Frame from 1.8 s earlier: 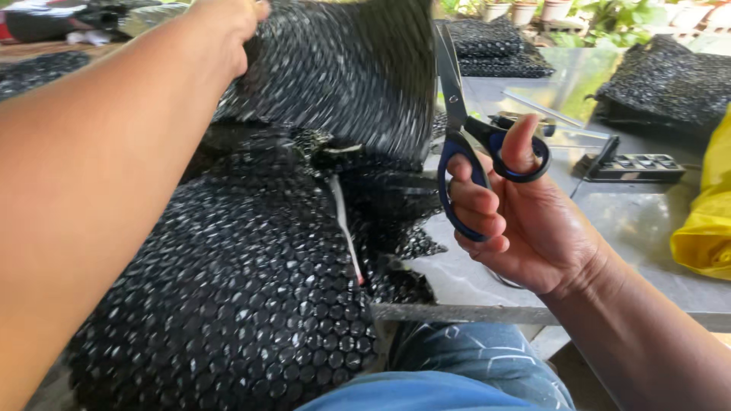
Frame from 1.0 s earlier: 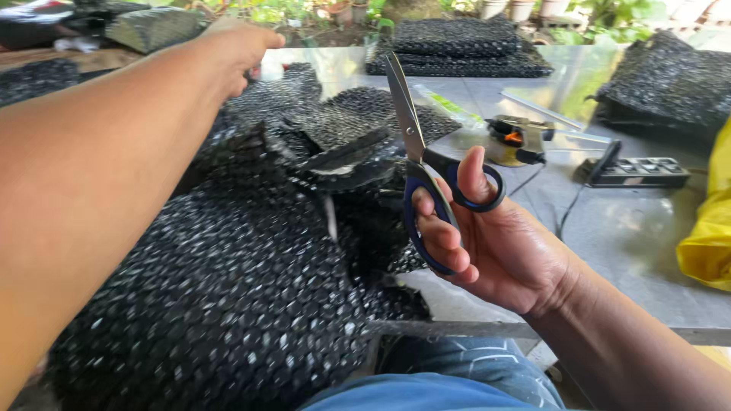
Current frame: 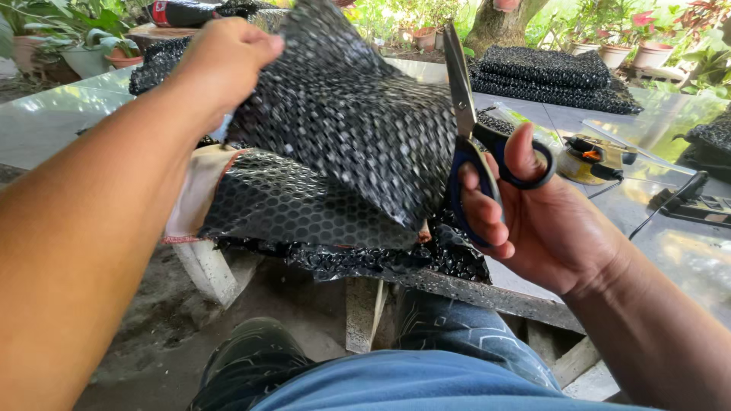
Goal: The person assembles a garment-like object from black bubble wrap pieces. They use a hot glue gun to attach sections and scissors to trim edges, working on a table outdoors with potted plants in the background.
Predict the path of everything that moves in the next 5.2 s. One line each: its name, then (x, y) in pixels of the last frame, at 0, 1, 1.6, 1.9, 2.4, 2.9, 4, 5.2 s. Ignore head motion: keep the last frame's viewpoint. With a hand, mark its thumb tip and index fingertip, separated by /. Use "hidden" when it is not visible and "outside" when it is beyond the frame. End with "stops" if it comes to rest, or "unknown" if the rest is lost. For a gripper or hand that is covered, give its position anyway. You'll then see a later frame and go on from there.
blue-handled scissors: (467, 131) (575, 87) (629, 151) (591, 136) stops
squarish black bubble wrap sheet: (348, 131) (335, 190) outside outside (438, 69) stops
crumpled black bubble wrap strip: (429, 143) (429, 143) (429, 143) (429, 143) (429, 143) (429, 143) (409, 142) (402, 192)
left hand: (280, 49)/(273, 50) (290, 144)/(277, 122) outside (399, 5)/(381, 1) (413, 27)/(401, 23) (385, 77)/(371, 60) (390, 157)/(392, 145) (393, 165)/(384, 173)
right hand: (533, 127)/(474, 188) (577, 126)/(567, 139) (633, 164)/(651, 172) (595, 113)/(601, 118) (516, 78)/(516, 89) (470, 126)/(466, 124) (427, 83)/(412, 43) (416, 147)/(402, 148)

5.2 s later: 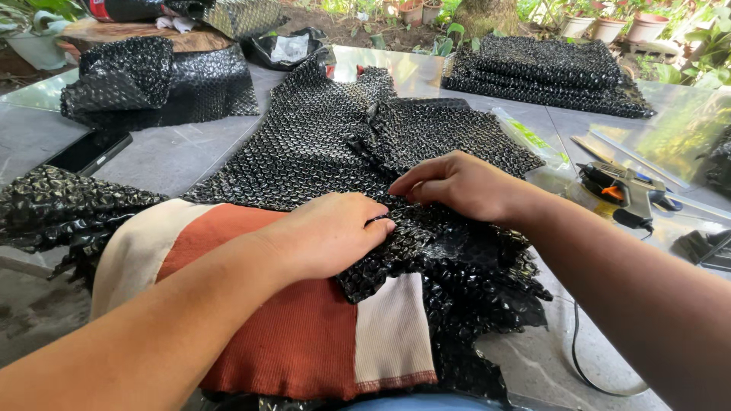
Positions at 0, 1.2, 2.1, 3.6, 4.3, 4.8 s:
tapered black bubble wrap piece: hidden (422, 131) (358, 145) (315, 101) (331, 95) (278, 111)
crumpled black bubble wrap strip: (400, 240) (391, 235) (394, 255) (375, 218) stops
left hand: (389, 226)/(377, 227) (409, 221)/(375, 219) (418, 234)/(399, 194) (275, 114)/(293, 108) (249, 77)/(247, 122) (211, 57)/(256, 54)
right hand: (417, 196)/(399, 193) (425, 139)/(421, 130) (404, 133)/(402, 136) (409, 111)/(407, 135) (409, 94)/(397, 74) (393, 152)/(337, 94)

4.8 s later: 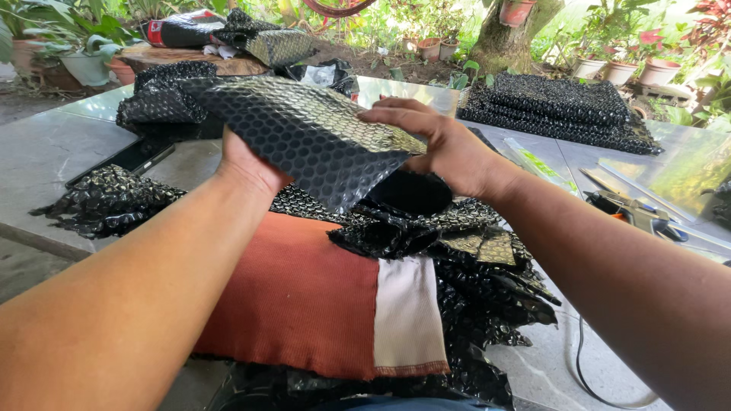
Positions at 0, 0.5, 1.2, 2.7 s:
tapered black bubble wrap piece: (314, 131) (303, 135) (276, 196) (315, 154)
left hand: (256, 85)/(295, 84) (230, 86)/(270, 84) (274, 150)/(285, 158) (313, 126)/(318, 110)
right hand: (411, 172)/(364, 119) (402, 162)/(368, 140) (380, 192)/(366, 191) (369, 107)/(382, 132)

